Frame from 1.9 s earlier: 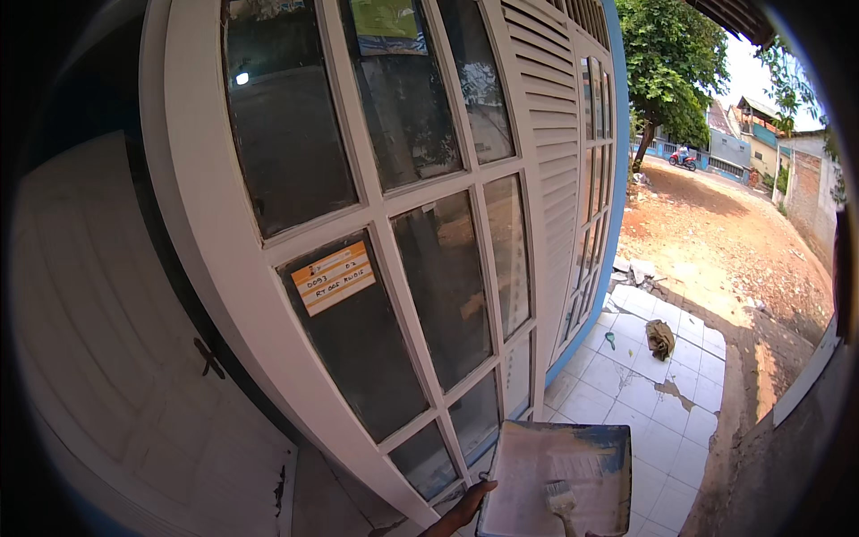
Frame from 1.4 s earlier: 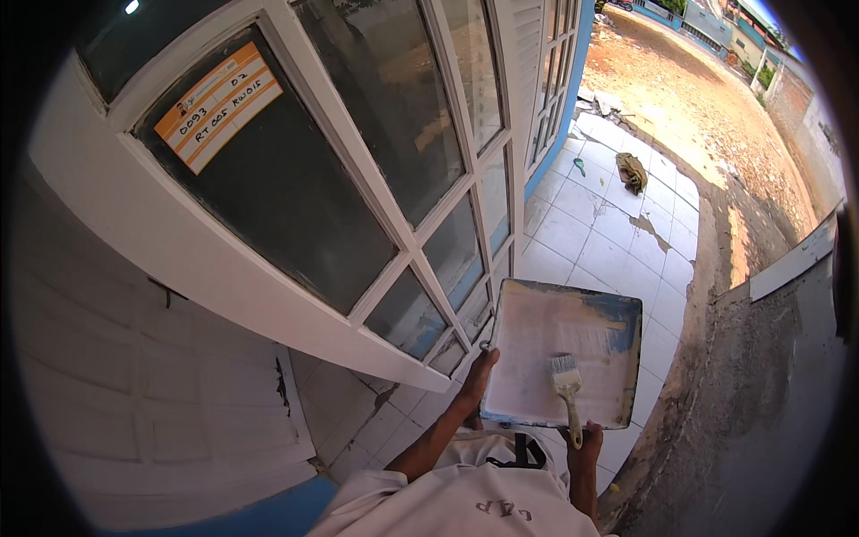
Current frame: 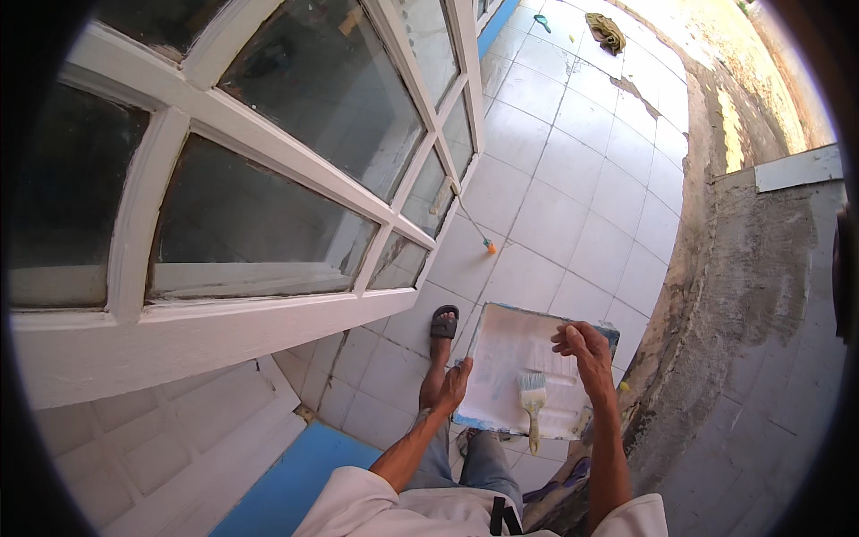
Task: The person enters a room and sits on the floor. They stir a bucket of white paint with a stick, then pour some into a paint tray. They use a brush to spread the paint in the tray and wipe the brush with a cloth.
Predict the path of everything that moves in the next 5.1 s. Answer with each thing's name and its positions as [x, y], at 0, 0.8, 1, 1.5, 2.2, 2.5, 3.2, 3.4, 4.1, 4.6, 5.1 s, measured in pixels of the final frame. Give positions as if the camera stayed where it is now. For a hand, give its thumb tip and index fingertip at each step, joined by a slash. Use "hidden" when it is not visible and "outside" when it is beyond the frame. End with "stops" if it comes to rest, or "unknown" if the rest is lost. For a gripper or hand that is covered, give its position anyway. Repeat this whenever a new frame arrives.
paint-stained roller tray with brush: [534, 372] [505, 393] [497, 386] [489, 384] [508, 397] [514, 417] [511, 424] [501, 419] [424, 424] [349, 421] [307, 403]
small paint roller with orange handle: [472, 222] [465, 205] [493, 218] [729, 239] [649, 427] [577, 481] [485, 487] [480, 496] [511, 501] [455, 492] [424, 485]
left hand: [469, 359]/[463, 363] [433, 381]/[436, 392] [426, 376]/[432, 392] [401, 386]/[415, 380] [409, 394]/[431, 380] [405, 400]/[430, 383] [414, 388]/[443, 384] [398, 385]/[428, 380] [339, 381]/[359, 377] [281, 377]/[305, 374] [244, 369]/[268, 369]
right hand: [572, 326]/[561, 330] [462, 210]/[466, 208] [488, 214]/[491, 216] [753, 203]/[746, 195] [636, 429]/[628, 433] [566, 481]/[569, 486] [498, 491]/[497, 489] [483, 495]/[481, 495] [507, 513]/[517, 496] [464, 506]/[467, 498] [449, 499]/[446, 494]

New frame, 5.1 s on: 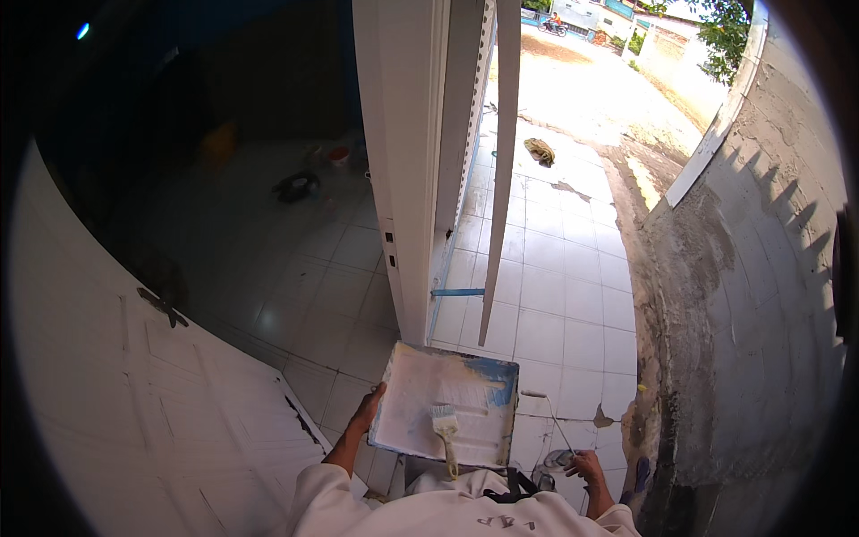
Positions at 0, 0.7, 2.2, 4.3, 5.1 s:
paint-stained roller tray with brush: [446, 405] [368, 412] [305, 254] [380, 188] [377, 195]
small paint roller with orange handle: [561, 432] [541, 456] hidden [400, 155] [402, 152]
left hand: [383, 385]/[394, 395] [301, 395]/[310, 398] [266, 258]/[272, 272] [357, 207]/[358, 219] [356, 213]/[357, 223]
right hand: [576, 460]/[570, 462] [564, 477]/[564, 480] [462, 418]/[459, 419] [405, 158]/[403, 159] [406, 155]/[406, 155]

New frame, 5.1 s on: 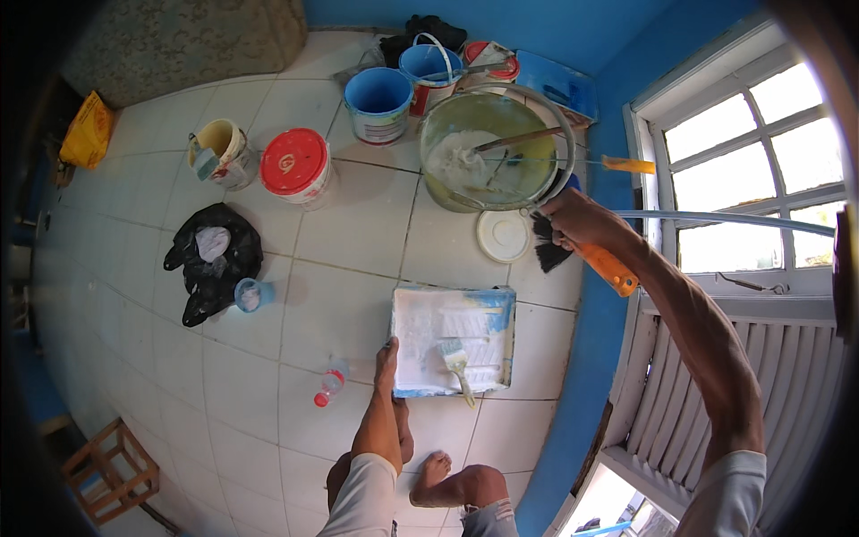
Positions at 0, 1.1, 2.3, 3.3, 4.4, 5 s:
paint-stained roller tray with brush: [452, 340] [451, 344] [397, 291] stops
small paint roller with orange handle: [529, 203] [517, 230] [525, 249] [520, 237] [474, 243] [457, 248]
clear plastic bottle with red cap: [331, 384] [331, 384] [333, 380] [270, 368] [285, 356] [285, 356]
left hand: [395, 337]/[401, 344] [458, 342]/[443, 324] [331, 396]/[322, 377] [262, 359]/[244, 336] [480, 296]/[476, 296] [457, 300]/[451, 291]
right hand: [547, 221]/[544, 223] [536, 240]/[537, 241] [541, 258]/[532, 253] [540, 255]/[531, 254] [504, 182]/[500, 181] [519, 174]/[515, 169]

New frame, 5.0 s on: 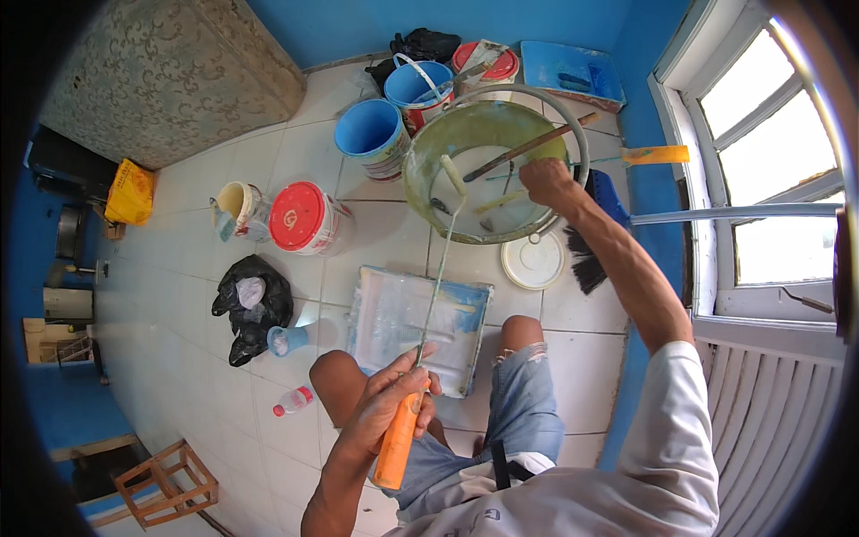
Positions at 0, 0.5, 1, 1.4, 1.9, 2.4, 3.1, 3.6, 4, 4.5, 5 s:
small paint roller with orange handle: [431, 306] [418, 300] [407, 293] [406, 296] [406, 266] [399, 290] [395, 251] [392, 264] [392, 266] [394, 265] [383, 283]
pale flat stirring stick: [502, 201] [530, 185] [508, 191] [507, 181] [508, 186] [501, 195] [498, 183] [506, 178] [497, 203] [504, 184] [520, 191]
left hand: [422, 369]/[433, 350] [387, 363]/[405, 347] [364, 347]/[379, 326] [366, 349]/[381, 327] [359, 271]/[379, 289] [376, 314]/[391, 301] [368, 263]/[379, 253] [358, 275]/[373, 269] [354, 289]/[374, 275] [351, 286]/[372, 276] [336, 309]/[360, 304]
right hand: [536, 187]/[531, 182] [589, 197]/[569, 183] [550, 200]/[534, 188] [553, 196]/[535, 185] [551, 192]/[541, 187] [541, 196]/[540, 196] [528, 203]/[527, 203] [537, 198]/[530, 192] [536, 210]/[530, 201] [534, 211]/[527, 203] [560, 210]/[554, 201]

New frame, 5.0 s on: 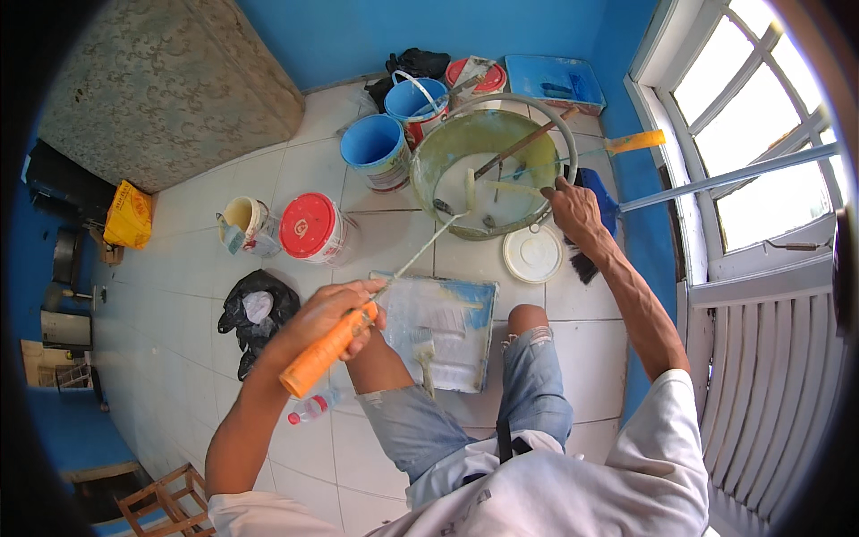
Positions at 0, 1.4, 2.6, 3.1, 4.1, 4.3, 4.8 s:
small paint roller with orange handle: [405, 266] [460, 288] [457, 283] [452, 281] [443, 286] [437, 287] [425, 276]
pale flat stirring stick: [517, 188] [509, 188] [504, 168] [500, 170] [515, 174] [517, 193] [515, 183]
left hand: [363, 290]/[382, 289] [444, 344]/[451, 324] [445, 348]/[445, 324] [437, 344]/[440, 321] [423, 337]/[430, 316] [413, 332]/[422, 315] [387, 324]/[403, 312]
right hand: [555, 202]/[548, 194] [537, 210]/[535, 210] [529, 204]/[527, 201] [535, 200]/[530, 189] [551, 193]/[537, 178] [557, 195]/[544, 184] [558, 182]/[543, 173]

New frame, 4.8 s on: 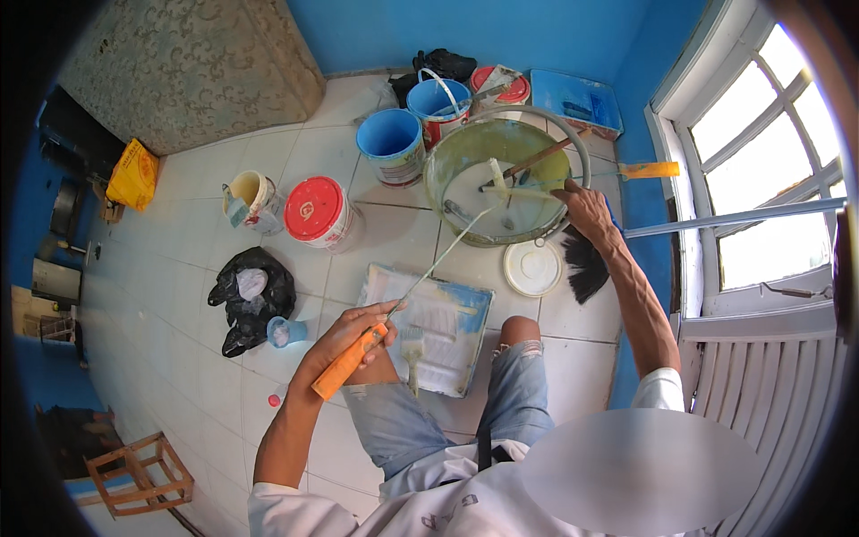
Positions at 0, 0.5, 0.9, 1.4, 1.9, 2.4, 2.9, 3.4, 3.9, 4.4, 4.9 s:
small paint roller with orange handle: [427, 274] [424, 274] [427, 273] [425, 277] [427, 277] [427, 276] [427, 276] [425, 276] [422, 271] [448, 253] [487, 174]
pale flat stirring stick: [525, 193] [529, 187] [518, 198] [533, 197] [529, 187] [533, 187] [554, 198] [517, 204] [515, 178] [539, 168] [545, 167]
left hand: [384, 316]/[400, 306] [382, 314]/[398, 308] [387, 313]/[401, 304] [392, 315]/[404, 303] [394, 317]/[406, 304] [395, 317]/[407, 305] [396, 317]/[408, 305] [392, 314]/[404, 301] [379, 294]/[416, 294] [432, 253]/[455, 259] [509, 141]/[511, 142]
right hand: [567, 198]/[553, 187] [562, 197]/[552, 187] [551, 202]/[547, 196] [562, 204]/[562, 203] [551, 204]/[552, 205] [556, 202]/[555, 202] [606, 198]/[590, 192] [558, 203]/[548, 194] [570, 201]/[555, 187] [595, 208]/[583, 190] [595, 212]/[589, 195]

